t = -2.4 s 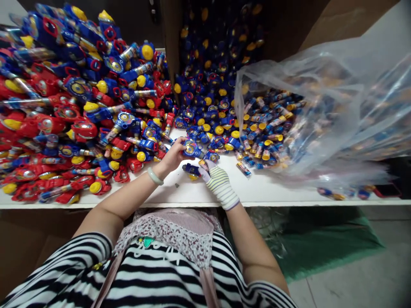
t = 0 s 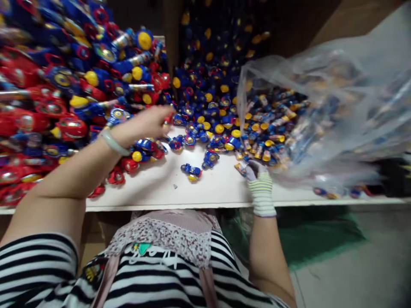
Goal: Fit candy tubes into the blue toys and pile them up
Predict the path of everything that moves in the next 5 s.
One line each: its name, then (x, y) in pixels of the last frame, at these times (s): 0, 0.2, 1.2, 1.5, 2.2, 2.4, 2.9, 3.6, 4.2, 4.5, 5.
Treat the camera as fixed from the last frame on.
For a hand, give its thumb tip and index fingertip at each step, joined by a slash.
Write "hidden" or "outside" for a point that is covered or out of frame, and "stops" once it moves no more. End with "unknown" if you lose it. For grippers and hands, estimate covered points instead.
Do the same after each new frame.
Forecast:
blue toy with yellow cap: (178, 143) (178, 143) (195, 156) (194, 156) (183, 152) hidden hidden hidden hidden hidden hidden
candy tube: (242, 170) (244, 171) (211, 165) (211, 170) (202, 172) hidden hidden hidden hidden hidden hidden
blue toy with yellow cap: (191, 172) (191, 172) (191, 172) (191, 172) (191, 172) (191, 172) (191, 172) (186, 155) (189, 155) (140, 67) hidden
candy tube: hidden hidden hidden hidden hidden hidden (249, 170) (201, 167) (200, 171) (173, 83) hidden
left hand: (167, 120)/(165, 107) (185, 154)/(185, 146) (201, 167)/(195, 153) (197, 153)/(194, 148) (193, 157)/(190, 149) unknown
right hand: (244, 168)/(243, 161) (243, 174)/(246, 167) (207, 163)/(203, 161) (207, 171)/(207, 164) (196, 166)/(188, 176) (207, 170)/(201, 163) (243, 169)/(245, 164) (198, 169)/(200, 162) (194, 169)/(194, 175) (211, 162)/(206, 152) (244, 166)/(243, 161)

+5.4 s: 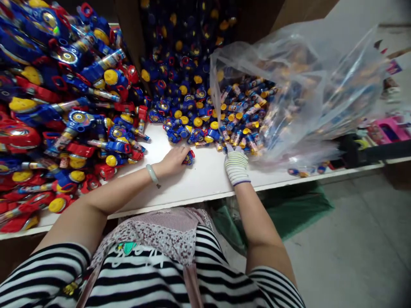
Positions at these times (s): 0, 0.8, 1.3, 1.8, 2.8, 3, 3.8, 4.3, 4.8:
blue toy with yellow cap: (188, 157) (178, 156) (174, 154) (171, 153) outside hidden hidden hidden hidden
candy tube: hidden (215, 160) (191, 163) (187, 168) hidden hidden hidden hidden hidden
blue toy with yellow cap: hidden hidden hidden hidden hidden hidden (182, 155) (165, 148) (167, 152)
candy tube: hidden (204, 165) hidden hidden (187, 166) (191, 160) (197, 154) (182, 163) (185, 167)
left hand: (185, 163)/(190, 151) (180, 154)/(177, 145) (175, 148)/(176, 144) (173, 149)/(175, 143) outside (148, 122)/(149, 115) (179, 154)/(175, 144) (171, 149)/(166, 142) (173, 156)/(170, 144)
right hand: (228, 152)/(227, 145) (213, 160)/(215, 155) (186, 165)/(189, 159) (179, 167)/(180, 172) (185, 164)/(185, 159) (187, 163)/(187, 157) (191, 154)/(187, 151) (179, 166)/(180, 159) (178, 165)/(176, 171)

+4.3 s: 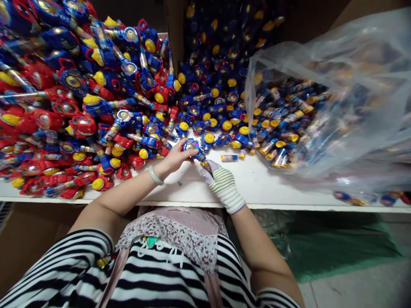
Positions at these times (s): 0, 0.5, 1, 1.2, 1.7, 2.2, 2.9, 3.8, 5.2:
candy tube: (206, 166) (209, 170) (207, 177) (206, 172) (201, 166) hidden hidden hidden hidden
blue toy with yellow cap: (208, 140) (208, 140) (208, 140) (208, 140) (208, 140) (208, 140) (197, 146) (195, 149) hidden
candy tube: (229, 158) (229, 158) (229, 158) (229, 158) (229, 158) (226, 162) (222, 166) (207, 167) hidden
left hand: (199, 151)/(194, 144) (201, 158)/(198, 146) (201, 163)/(198, 148) (200, 157)/(196, 147) (199, 153)/(198, 139) (115, 18)/outside (203, 152)/(201, 139) (201, 158)/(197, 143) (213, 153)/(209, 149)
right hand: (203, 169)/(204, 162) (203, 168)/(199, 173) (207, 167)/(195, 177) (200, 168)/(200, 172) (198, 160)/(194, 169) unknown

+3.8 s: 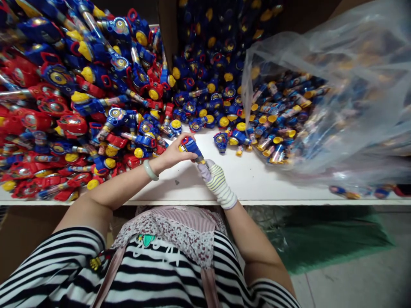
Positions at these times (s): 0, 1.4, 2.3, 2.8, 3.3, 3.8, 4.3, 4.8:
blue toy with yellow cap: hidden (203, 153) (194, 151) (187, 148) hidden hidden hidden hidden
candy tube: hidden (232, 170) (209, 170) (199, 169) hidden hidden hidden hidden
blue toy with yellow cap: (221, 142) (221, 142) (221, 142) (221, 142) (221, 142) (208, 151) (195, 153) (192, 150)
candy tube: hidden hidden hidden hidden hidden (226, 160) (216, 167) (210, 166)
left hand: (197, 156)/(193, 140) (209, 150)/(205, 146) (204, 154)/(201, 147) (200, 148)/(195, 141) unknown
right hand: (197, 163)/(196, 164) (228, 170)/(229, 165) (204, 166)/(200, 170) (201, 166)/(199, 164) (269, 131)/(274, 134) (220, 163)/(221, 160) (210, 164)/(209, 161) (206, 168)/(208, 164)

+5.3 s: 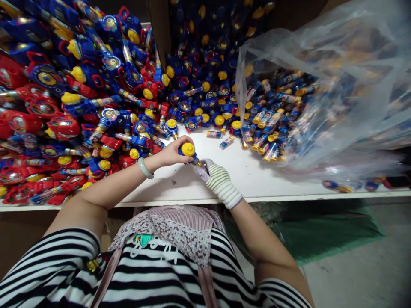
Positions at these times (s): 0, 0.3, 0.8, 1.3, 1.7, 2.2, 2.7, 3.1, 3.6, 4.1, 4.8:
blue toy with yellow cap: (189, 151) (189, 155) (184, 147) outside hidden hidden hidden hidden hidden hidden hidden
candy tube: (203, 168) (202, 175) (199, 166) outside hidden hidden hidden hidden hidden hidden hidden
blue toy with yellow cap: hidden hidden hidden hidden (193, 120) (196, 142) (195, 151) (192, 151) (95, 3) hidden hidden
candy tube: (214, 134) (214, 134) (214, 134) (214, 134) (213, 133) (216, 151) (211, 166) (208, 169) hidden hidden hidden
blue toy with yellow cap: hidden hidden hidden hidden hidden hidden hidden hidden hidden (187, 105) (188, 135)
candy tube: (227, 142) (227, 142) (227, 142) (227, 142) (227, 142) (227, 142) (227, 142) (227, 142) (227, 142) (209, 138) (206, 148)
left hand: (194, 162)/(193, 148) (194, 163)/(194, 149) (192, 156)/(192, 143) (91, 4)/outside (193, 120)/(193, 112) (200, 146)/(202, 140) (195, 156)/(201, 150) (192, 156)/(199, 150) (108, 9)/outside (190, 117)/(193, 103) (194, 130)/(191, 130)
right hand: (196, 167)/(197, 169) (201, 164)/(196, 172) (195, 164)/(195, 170) (214, 137)/(216, 129) (214, 137)/(213, 131) (214, 154)/(213, 148) (207, 158)/(203, 166) (202, 162)/(200, 174) (224, 150)/(221, 142) (213, 147)/(211, 142) (203, 154)/(204, 148)

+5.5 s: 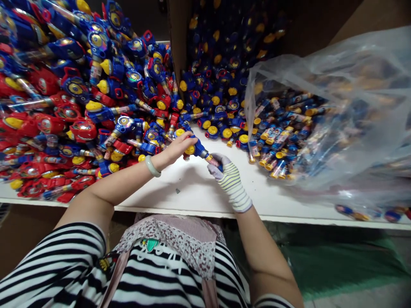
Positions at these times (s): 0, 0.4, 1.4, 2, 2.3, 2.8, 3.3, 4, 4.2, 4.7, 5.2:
candy tube: (214, 162) (203, 174) (197, 173) hidden hidden hidden hidden hidden hidden hidden hidden
blue toy with yellow cap: hidden hidden hidden hidden (191, 124) (200, 151) (194, 167) (195, 175) (195, 169) (194, 158) (189, 165)
candy tube: hidden hidden hidden hidden hidden (227, 161) (209, 173) (208, 185) (208, 180) (210, 174) (201, 181)
left hand: (198, 139)/(196, 140) (197, 153)/(195, 150) (191, 146)/(191, 142) (190, 130)/(191, 127) (192, 129)/(192, 126) (206, 156)/(206, 149) (196, 170)/(203, 169) (194, 176)/(201, 178) (192, 177)/(206, 164) (202, 157)/(201, 153) (196, 169)/(197, 161)
right hand: (208, 163)/(210, 157) (200, 170)/(197, 176) (200, 163)/(190, 170) (227, 160)/(225, 154) (266, 135)/(263, 133) (225, 158)/(223, 153) (205, 173)/(207, 174) (202, 180)/(198, 184) (204, 174)/(201, 181) (203, 173)/(205, 171) (194, 179)/(194, 181)

